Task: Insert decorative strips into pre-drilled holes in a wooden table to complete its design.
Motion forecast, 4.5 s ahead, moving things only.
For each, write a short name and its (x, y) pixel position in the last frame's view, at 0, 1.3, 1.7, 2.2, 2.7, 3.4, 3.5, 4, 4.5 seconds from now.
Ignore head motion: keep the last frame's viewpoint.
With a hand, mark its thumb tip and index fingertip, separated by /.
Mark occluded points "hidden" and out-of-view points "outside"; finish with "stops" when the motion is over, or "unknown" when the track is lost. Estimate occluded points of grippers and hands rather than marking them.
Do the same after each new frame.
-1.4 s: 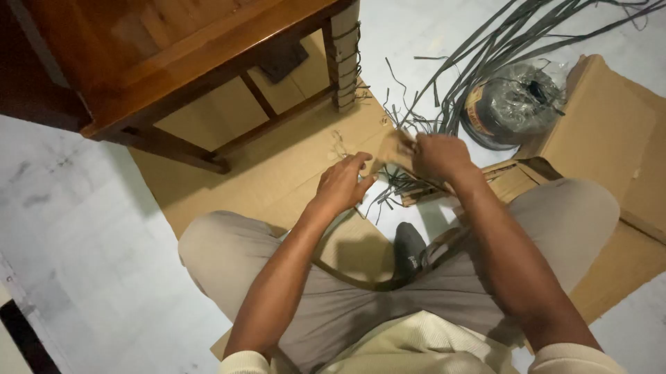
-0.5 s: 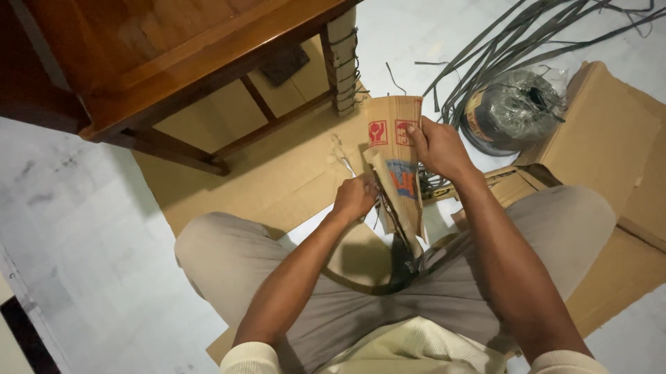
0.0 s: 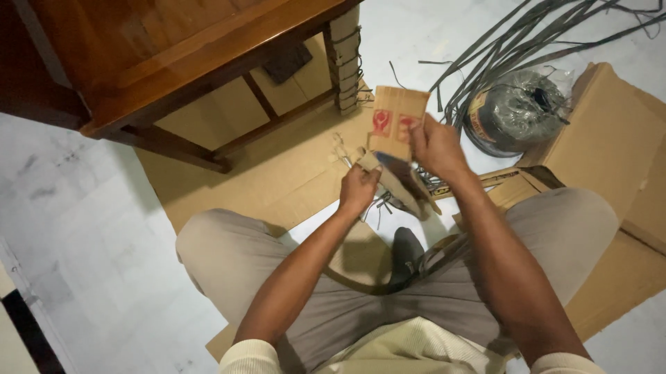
cardboard piece with red and blue print: (400, 151) (408, 207) stops
long folded tan cardboard strip: (390, 184) (351, 161) (361, 154) (332, 152) (319, 135) (312, 129) (315, 132) (309, 142) (305, 148)
left hand: (380, 170)/(374, 175) (317, 136)/(311, 133) (322, 152)/(315, 127) (301, 156)/(303, 152) (300, 159)/(300, 146) (298, 150)/(298, 152) (301, 151)/(305, 151) (305, 157)/(306, 153) (280, 157)/(283, 146)
right hand: (412, 122)/(413, 122) (364, 187)/(360, 170) (372, 167)/(368, 146) (359, 156)/(359, 143) (347, 139)/(343, 135) (340, 109)/(343, 105) (334, 130)/(333, 122) (327, 152)/(320, 139) (318, 151)/(322, 145)

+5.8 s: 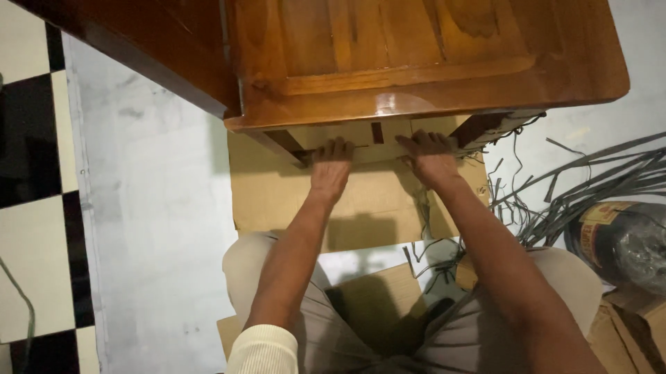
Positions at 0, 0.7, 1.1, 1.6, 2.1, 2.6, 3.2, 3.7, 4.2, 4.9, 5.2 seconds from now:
cardboard piece with red and blue print: (466, 273) (466, 273) (466, 273) (466, 273) (466, 273) (466, 273) hidden hidden hidden (550, 281) (562, 300)
left hand: (338, 161)/(345, 148) (338, 159)/(340, 149) (326, 152)/(329, 147) (334, 150)/(334, 151) (329, 150)/(328, 149) (344, 153)/(342, 135) (348, 161)/(340, 151) (352, 161)/(341, 151) (355, 160)/(341, 135) (433, 207)/(436, 194) (446, 218)/(447, 207)
right hand: (403, 161)/(398, 138) (407, 161)/(400, 137) (405, 158)/(399, 136) (404, 159)/(400, 140) (401, 156)/(400, 138) (403, 157)/(401, 131) (404, 160)/(405, 144) (400, 162)/(402, 145) (411, 175)/(422, 156) (464, 245)/(465, 232) (475, 267)/(473, 263)

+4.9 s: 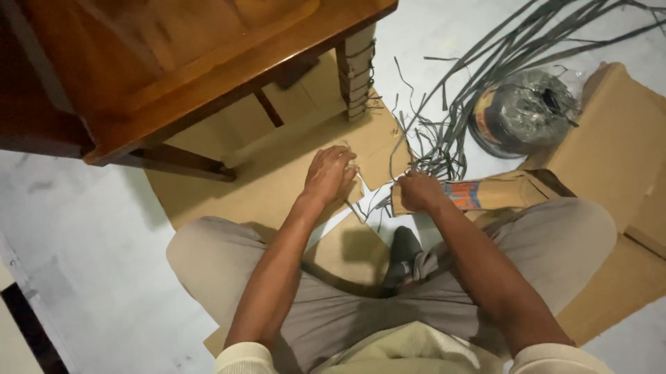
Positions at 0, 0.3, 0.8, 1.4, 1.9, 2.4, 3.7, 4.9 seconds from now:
cardboard piece with red and blue print: (473, 194) (491, 206) (497, 216) (489, 212) (489, 212) hidden hidden hidden
short thin piece of dark twine: hidden hidden hidden hidden (411, 151) (373, 154) (353, 157) (346, 145)
left hand: (355, 171)/(354, 158) (371, 176)/(369, 166) (367, 183)/(367, 173) (369, 186)/(369, 175) (372, 176)/(373, 169) (379, 157)/(379, 155) (334, 140)/(334, 134) (336, 111)/(328, 102)
right hand: (403, 193)/(401, 181) (421, 208)/(420, 205) (433, 224)/(432, 219) (413, 176)/(413, 172) (411, 149)/(412, 147) (384, 173)/(381, 173) (368, 175)/(368, 176) (356, 132)/(357, 129)

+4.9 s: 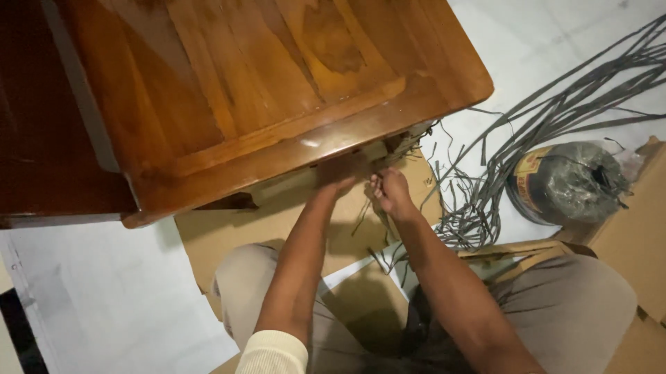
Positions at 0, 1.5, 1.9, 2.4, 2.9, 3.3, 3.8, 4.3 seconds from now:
short thin piece of dark twine: (370, 187) (371, 167) (370, 167) (385, 174) (372, 169) (372, 165) (377, 165) (380, 164)
left hand: (366, 156)/(357, 145) (371, 159)/(362, 152) (367, 168)/(367, 155) (368, 152)/(359, 147) (366, 164)/(364, 152) (370, 162)/(368, 151) (375, 161)/(373, 155) (372, 162)/(372, 157)
right hand: (380, 172)/(382, 169) (376, 144)/(375, 143) (373, 140)/(377, 138) (398, 167)/(386, 177) (371, 168)/(368, 161) (375, 167)/(368, 166) (378, 171)/(374, 168) (379, 173)/(382, 172)

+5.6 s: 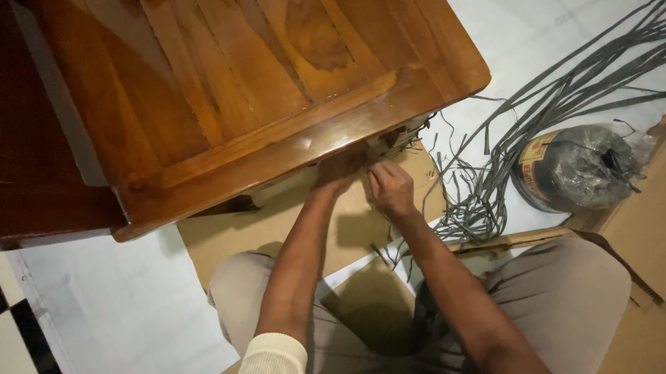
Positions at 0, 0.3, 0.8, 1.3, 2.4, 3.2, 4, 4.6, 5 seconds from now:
left hand: (369, 152)/(368, 145) (368, 155)/(366, 148) (370, 158)/(367, 152) (366, 155)/(366, 148) (336, 164)/(336, 157) (308, 189)/(309, 180) (368, 157)/(366, 148) stops
right hand: (370, 172)/(371, 170) (379, 164)/(384, 161) (381, 161)/(388, 153) (372, 161)/(370, 166) (383, 166)/(381, 166) (376, 163)/(371, 152) (378, 164)/(377, 154) (377, 167)/(383, 168) (370, 163)/(375, 158)

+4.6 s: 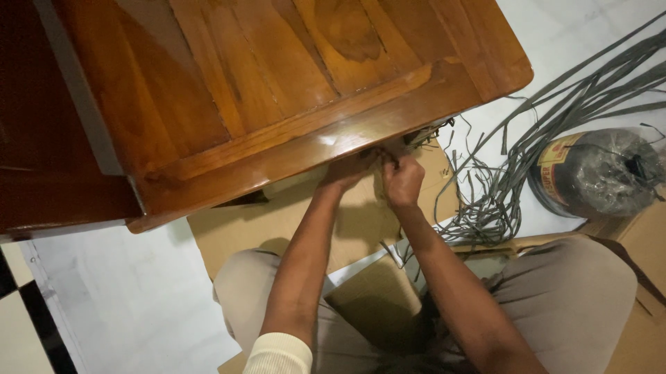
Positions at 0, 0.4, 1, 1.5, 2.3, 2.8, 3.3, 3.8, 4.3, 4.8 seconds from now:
long folded tan cardboard strip: (318, 178) (319, 177) (319, 176) (320, 176) (322, 174) (346, 163) stops
short thin piece of dark twine: (383, 152) (382, 151) (385, 155) (384, 154) (381, 158) (395, 141) stops
left hand: (378, 152)/(373, 148) (378, 152)/(376, 145) (378, 151)/(376, 149) (377, 148)/(374, 143) (374, 149)/(372, 142) (375, 154)/(373, 146) (406, 196)/(409, 193) (409, 212)/(411, 208) stops
right hand: (390, 162)/(396, 163) (383, 158)/(389, 152) (386, 159)/(382, 150) (390, 160)/(384, 152) (386, 166)/(383, 170) (391, 184)/(389, 186) (417, 201)/(417, 201) (435, 202)/(439, 198) (456, 194)/(458, 192) (453, 202)/(460, 199)

